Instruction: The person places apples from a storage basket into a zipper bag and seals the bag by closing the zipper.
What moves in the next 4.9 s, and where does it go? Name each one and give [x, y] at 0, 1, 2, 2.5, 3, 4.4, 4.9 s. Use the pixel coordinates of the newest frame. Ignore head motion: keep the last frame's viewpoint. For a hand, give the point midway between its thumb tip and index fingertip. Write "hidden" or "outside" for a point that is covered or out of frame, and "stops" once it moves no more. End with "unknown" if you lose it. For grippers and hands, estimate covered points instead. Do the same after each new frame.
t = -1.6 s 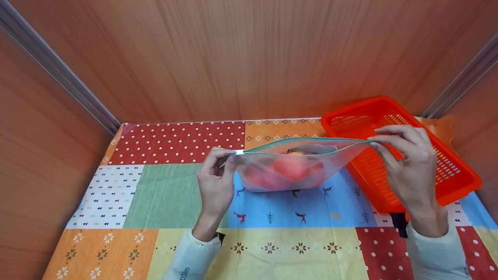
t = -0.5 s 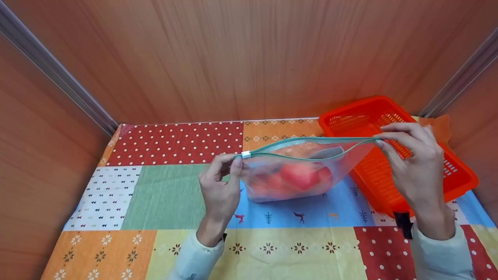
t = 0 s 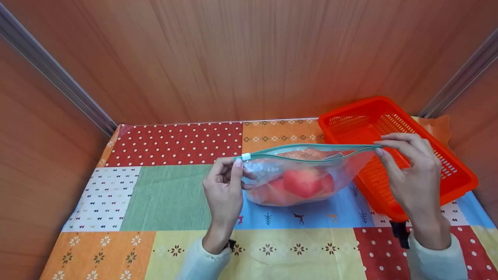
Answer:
clear zipper bag with apples: [300, 175] [300, 172] [312, 174] [294, 180] [299, 177] stops
right hand: [375, 146] [267, 165] [243, 154] [266, 148] [291, 147] [334, 140] [343, 140]

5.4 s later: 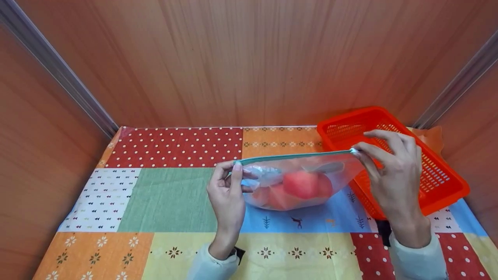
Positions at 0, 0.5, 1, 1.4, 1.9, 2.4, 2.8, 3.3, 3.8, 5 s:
clear zipper bag with apples: [297, 180] [298, 181] [299, 184] [300, 196] [300, 209] [297, 216] [296, 223] [294, 226] [299, 230] [298, 231]
left hand: [237, 165] [237, 166] [239, 169] [239, 175] [245, 188] [252, 198] [261, 214] [261, 227] [251, 208] [244, 194]
right hand: [352, 147] [364, 148] [369, 155] [361, 171] [347, 192] [340, 205] [332, 222] [333, 239] [333, 209] [314, 194]

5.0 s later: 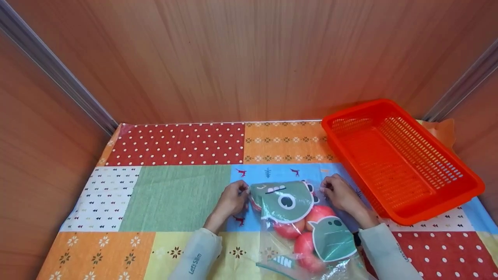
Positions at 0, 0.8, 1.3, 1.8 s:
clear zipper bag with apples: [302, 229] [297, 218] [290, 209] [286, 199]
left hand: [246, 192] [240, 169] [238, 155] [239, 146]
right hand: [319, 192] [319, 173] [317, 161] [314, 152]

